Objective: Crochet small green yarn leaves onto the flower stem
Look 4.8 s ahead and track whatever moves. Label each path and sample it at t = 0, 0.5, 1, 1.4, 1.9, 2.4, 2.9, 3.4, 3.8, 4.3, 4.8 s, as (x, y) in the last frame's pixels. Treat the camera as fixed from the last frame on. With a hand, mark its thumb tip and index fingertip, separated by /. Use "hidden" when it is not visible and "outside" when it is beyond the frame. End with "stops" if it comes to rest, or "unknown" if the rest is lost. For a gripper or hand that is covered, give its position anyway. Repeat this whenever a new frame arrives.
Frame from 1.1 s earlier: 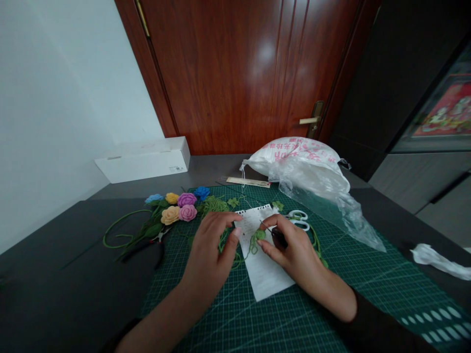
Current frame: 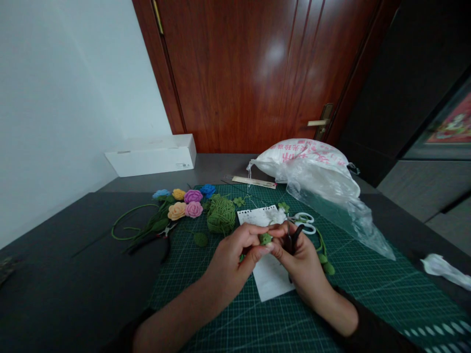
small green crocheted bud: (266, 239) (241, 220) (243, 230) (245, 232) (248, 238) (249, 241) (254, 240) (253, 242) (253, 243) (256, 238) (258, 240)
dark-handled crochet hook: (290, 245) (272, 247) (275, 257) stops
black tweezers: hidden hidden (300, 214) (293, 206) (288, 216) (286, 218) (282, 222) (279, 228) (278, 232) (280, 238) (283, 239)
tuft of white stuffing: hidden hidden hidden hidden hidden (268, 233) (260, 236) (259, 244) stops
left hand: (268, 247)/(269, 238) (243, 224)/(249, 220) (237, 234)/(247, 233) (245, 237)/(250, 237) (248, 243)/(251, 244) (251, 246)/(252, 246) (254, 248)/(255, 247) (251, 249)/(257, 247) (250, 252)/(255, 246) (262, 250)/(258, 240) (264, 240)/(265, 242)
right hand: (267, 242)/(273, 239) (267, 249)/(264, 249) (288, 215)/(286, 212) (285, 208)/(286, 201) (279, 218)/(280, 219) (278, 219)/(283, 222) (272, 221)/(279, 227) (268, 228)/(273, 234) (267, 232)/(271, 238) (267, 239)/(270, 244) (271, 242)/(270, 244)

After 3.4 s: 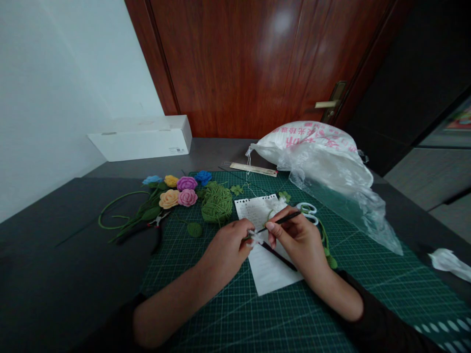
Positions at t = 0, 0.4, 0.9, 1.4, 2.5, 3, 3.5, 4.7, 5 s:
black tweezers: (280, 222) (279, 226) (282, 234) (285, 236) (284, 233) (291, 229) (287, 227) (287, 231) (282, 243)
tuft of white stuffing: (256, 237) (256, 239) (258, 239) (258, 242) (259, 241) (256, 238) (259, 240) (260, 242) (259, 246)
left hand: (248, 242)/(254, 240) (246, 245)/(252, 240) (260, 245)/(256, 234) (263, 235)/(263, 236) (261, 235)/(262, 236) (261, 237)/(259, 235) (263, 238)/(261, 235) (264, 244)/(262, 237) (264, 247)/(262, 240)
right hand: (267, 222)/(272, 227) (266, 225)/(271, 232) (266, 235)/(270, 241) (270, 239)/(270, 242) (272, 234)/(274, 241) (279, 231)/(279, 229) (278, 227)/(279, 230) (275, 230)/(276, 238) (267, 243)/(263, 250)

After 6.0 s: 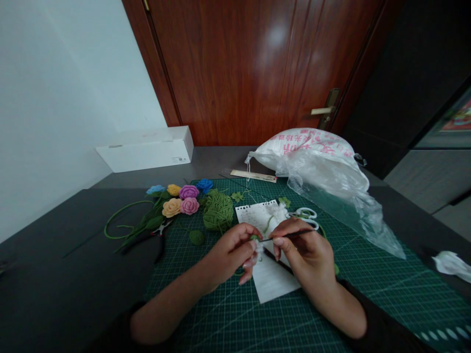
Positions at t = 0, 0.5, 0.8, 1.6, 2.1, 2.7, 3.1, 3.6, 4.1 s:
small green crocheted bud: (254, 238) (256, 244) (252, 239) (255, 244) (253, 243) (254, 243) (257, 243) (254, 241) (255, 253)
black tweezers: (286, 235) (283, 248) (290, 238) (291, 248) (294, 235) (292, 242) (292, 235) (295, 246) (285, 243)
left hand: (262, 243)/(261, 241) (263, 244)/(262, 244) (261, 241)/(259, 241) (262, 245)/(258, 244) (263, 246)/(256, 242) (262, 245)/(255, 243) (264, 247)/(255, 244) (260, 245)/(252, 242) (263, 254)/(253, 249)
right hand: (276, 235)/(275, 240) (268, 250)/(266, 255) (277, 240)/(276, 241) (274, 247)/(274, 259) (289, 236)/(287, 233) (282, 243)/(280, 250) (283, 239)/(282, 243) (281, 246)/(280, 249) (271, 244)/(273, 250)

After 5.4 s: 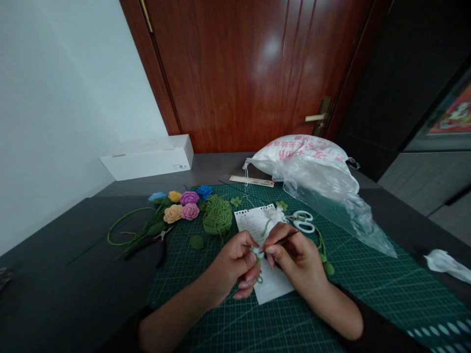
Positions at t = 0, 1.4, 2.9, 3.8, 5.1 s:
black tweezers: (280, 241) (280, 238) (279, 241) (285, 240) (289, 235)
right hand: (267, 243)/(270, 250) (272, 238)/(272, 246) (270, 240)/(270, 250) (276, 244)/(273, 245) (280, 238)/(277, 237)

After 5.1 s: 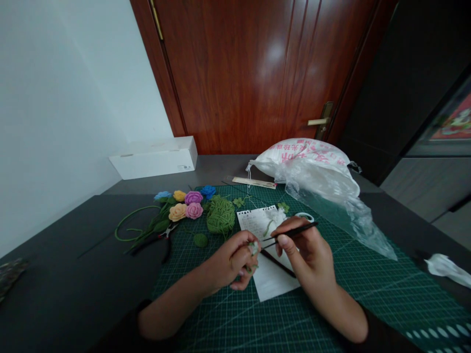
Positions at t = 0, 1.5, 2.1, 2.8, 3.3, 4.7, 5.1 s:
black tweezers: (290, 233) (286, 262) (301, 245) (291, 238) (290, 247) (290, 268) (294, 262)
left hand: (261, 249)/(259, 250) (264, 254)/(263, 259) (262, 247)/(263, 249) (262, 250)/(265, 252) (263, 255)/(264, 260) (261, 256)/(262, 259) (259, 242)/(270, 250)
right hand: (281, 236)/(279, 235) (271, 260)/(264, 267) (285, 244)/(284, 245) (284, 239)/(280, 239) (276, 248)/(274, 253) (275, 264)/(267, 270) (277, 257)/(269, 262)

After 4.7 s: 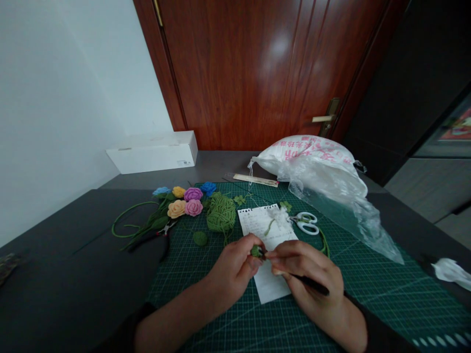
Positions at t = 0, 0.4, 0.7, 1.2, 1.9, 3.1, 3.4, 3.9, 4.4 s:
black tweezers: (297, 274) (300, 267) (306, 271) (306, 259) (302, 261) (308, 267) (309, 266) (308, 280) (311, 263)
left hand: (264, 258)/(264, 261) (263, 244)/(273, 251) (258, 247)/(262, 246) (260, 250)/(262, 245) (264, 256)/(257, 247) (266, 258)/(253, 246) (265, 259)/(253, 246) (267, 262)/(255, 247) (262, 253)/(251, 241)
right hand: (279, 268)/(271, 274) (281, 261)/(273, 267) (285, 266)/(282, 268) (284, 255)/(287, 266) (283, 261)/(283, 265) (288, 262)/(285, 265) (288, 263)/(287, 265) (289, 271)/(279, 278) (288, 258)/(286, 259)

